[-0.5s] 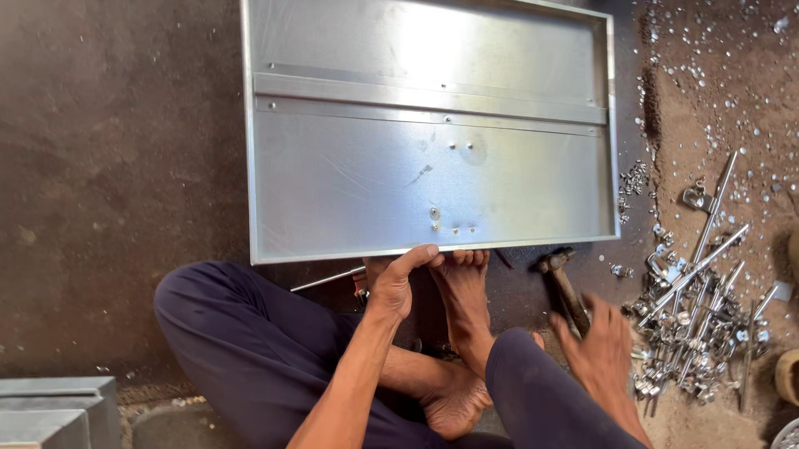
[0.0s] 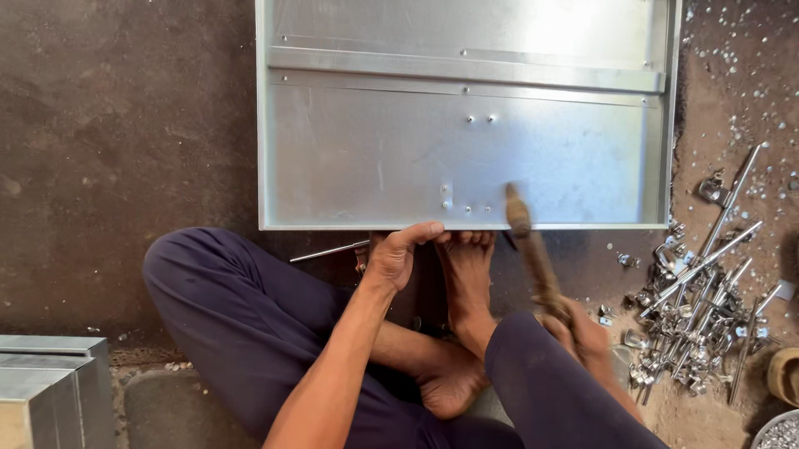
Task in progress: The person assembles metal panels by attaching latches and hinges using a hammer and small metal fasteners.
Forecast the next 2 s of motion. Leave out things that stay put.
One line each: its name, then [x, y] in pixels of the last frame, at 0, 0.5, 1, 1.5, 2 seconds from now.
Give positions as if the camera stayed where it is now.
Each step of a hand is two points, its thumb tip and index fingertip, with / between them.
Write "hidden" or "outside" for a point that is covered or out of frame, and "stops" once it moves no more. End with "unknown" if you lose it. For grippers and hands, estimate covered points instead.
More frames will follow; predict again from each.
rectangular galvanized metal panel: [467, 90] [468, 95] [471, 112] [509, 107] [510, 39]
hammer with wooden handle: [536, 259] [528, 227] [538, 237] [599, 325] [566, 250]
left hand: [437, 229]/[434, 221] [436, 230]/[430, 222] [433, 234]/[429, 223] [452, 242]/[453, 235] [427, 140]/[444, 139]
right hand: [549, 328]/[546, 307] [532, 280]/[524, 277] [447, 249]/[445, 228] [402, 230]/[403, 198] [478, 211]/[491, 177]

